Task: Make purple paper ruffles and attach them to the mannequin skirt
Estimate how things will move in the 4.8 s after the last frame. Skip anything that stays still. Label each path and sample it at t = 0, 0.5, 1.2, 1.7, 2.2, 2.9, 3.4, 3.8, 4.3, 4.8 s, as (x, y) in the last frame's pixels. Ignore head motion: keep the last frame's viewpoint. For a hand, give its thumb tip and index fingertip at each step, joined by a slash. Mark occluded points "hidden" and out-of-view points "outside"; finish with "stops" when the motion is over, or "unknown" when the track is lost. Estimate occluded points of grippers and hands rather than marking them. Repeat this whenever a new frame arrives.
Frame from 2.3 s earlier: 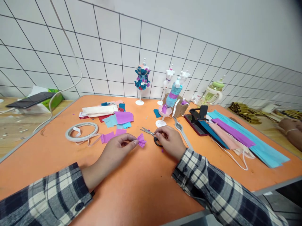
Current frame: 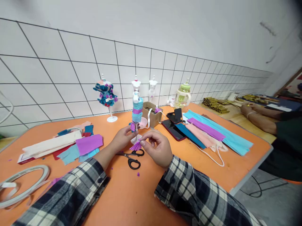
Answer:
pleated purple paper ruffle: (136, 146) (131, 160) (123, 162) (123, 159) (123, 159) (122, 156) (122, 156) (120, 152) (120, 155) (100, 156)
mini mannequin in light blue dress with purple belt: (137, 115) (107, 115) (120, 142) (122, 144) (124, 144) (121, 142) (121, 142) (117, 138) (124, 141) (96, 140)
left hand: (141, 131)/(141, 127) (120, 139)/(122, 141) (122, 168)/(124, 171) (123, 169)/(126, 172) (124, 169)/(126, 173) (125, 168)/(126, 171) (125, 169)/(127, 173) (123, 166)/(124, 172) (125, 169)/(126, 175) (113, 160)/(120, 155)
right hand: (141, 141)/(141, 143) (131, 156)/(133, 157) (127, 163)/(128, 165) (129, 159)/(129, 161) (128, 161)/(130, 161) (127, 159)/(130, 155) (125, 162)/(136, 148) (124, 165)/(130, 153) (123, 163)/(126, 163) (117, 174)/(117, 168)

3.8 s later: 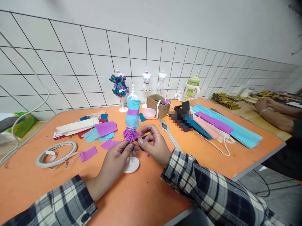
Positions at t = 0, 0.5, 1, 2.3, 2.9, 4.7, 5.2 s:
pleated purple paper ruffle: (132, 136) (132, 138) (115, 137) (146, 116) stops
mini mannequin in light blue dress with purple belt: (133, 117) (138, 120) (115, 119) (151, 105) stops
white tape roll: (57, 154) (57, 154) (57, 154) (57, 154) (57, 154) (62, 135) (65, 140)
small purple paper piece: (89, 153) (89, 153) (89, 153) (100, 151) (103, 155) (106, 153) (106, 153)
left hand: (136, 144)/(136, 150) (137, 146)/(138, 152) (127, 138)/(132, 137) (103, 152)/(103, 153) (100, 157)/(100, 157) (60, 144)/(71, 133) (76, 147)/(76, 133)
right hand: (137, 142)/(142, 134) (136, 140)/(138, 142) (130, 151)/(130, 147) (147, 126)/(148, 128) (154, 127)/(151, 123) (143, 140)/(139, 140) (133, 138)/(133, 138)

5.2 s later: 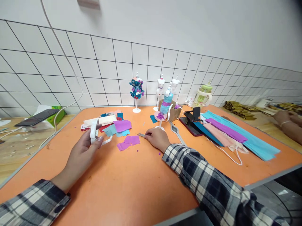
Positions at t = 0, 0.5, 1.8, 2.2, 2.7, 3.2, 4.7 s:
white tape roll: (94, 131) (88, 129) (95, 129) (83, 129) (88, 129) (84, 128) (118, 143)
left hand: (104, 136)/(103, 126) (96, 133)/(96, 125) (99, 132)/(101, 129) (90, 132)/(92, 129) (94, 130)/(95, 129) (93, 130)/(92, 127) (124, 149)/(125, 137)
right hand: (146, 136)/(146, 137) (160, 159)/(157, 159) (137, 156)/(136, 156) (151, 141)/(145, 144) (179, 102)/(177, 99) (183, 113)/(182, 111) (132, 162)/(122, 166)

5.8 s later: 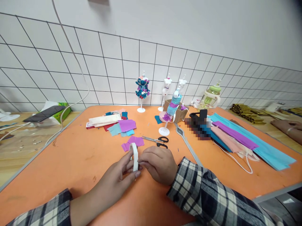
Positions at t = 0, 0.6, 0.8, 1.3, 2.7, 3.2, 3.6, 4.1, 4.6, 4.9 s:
white tape roll: (134, 157) (135, 160) (132, 157) (136, 156) (109, 134) (95, 139) (94, 140) (93, 142) stops
small purple paper piece: (126, 146) (126, 146) (126, 146) (126, 146) (126, 146) (126, 146) (126, 146) (126, 146) (134, 157) (135, 158)
left hand: (140, 171)/(140, 147) (142, 174)/(143, 146) (138, 172)/(145, 157) (134, 167)/(142, 161) (112, 145)/(116, 141) (100, 142)/(101, 137) unknown
right hand: (143, 161)/(138, 163) (138, 171)/(137, 169) (142, 166)/(140, 166) (145, 154)/(148, 159) (158, 139)/(153, 134) (163, 138)/(161, 139) (163, 141)/(162, 141) (163, 142)/(160, 132) (144, 160)/(141, 160) (139, 167)/(137, 163)

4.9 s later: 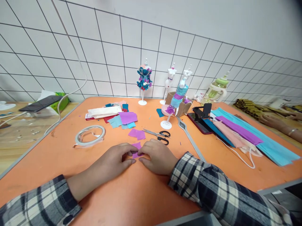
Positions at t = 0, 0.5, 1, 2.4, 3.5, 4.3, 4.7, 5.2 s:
left hand: (134, 159)/(139, 153) (134, 156)/(135, 159) (132, 155)/(134, 158) (135, 153)/(135, 155) (137, 154)/(135, 154) (137, 154)/(133, 156) (136, 154)/(135, 156) (136, 153)/(136, 156)
right hand: (140, 160)/(138, 156) (138, 155)/(140, 156) (139, 153)/(141, 157) (140, 151)/(138, 153) (140, 152)/(139, 154) (140, 152)/(140, 154) (140, 152)/(141, 154) (140, 151)/(138, 147)

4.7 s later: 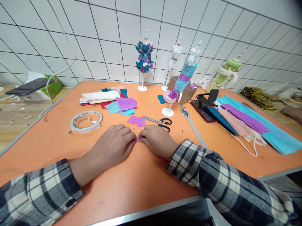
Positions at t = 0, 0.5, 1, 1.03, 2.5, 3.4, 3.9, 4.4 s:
small purple paper piece: (140, 122) (140, 122) (144, 123) (146, 120) (137, 136) (138, 140) (137, 139) (139, 141)
left hand: (135, 141)/(133, 143) (135, 140)/(135, 142) (136, 143)/(136, 146) (137, 145)/(137, 148) (137, 145)/(136, 149) (135, 143)/(137, 144) stops
right hand: (139, 138)/(141, 141) (139, 138)/(137, 133) (149, 123)/(148, 123) (148, 123)/(147, 124) (141, 142)/(139, 142) (141, 142)/(139, 145) (142, 141)/(140, 144) (141, 141)/(140, 141)

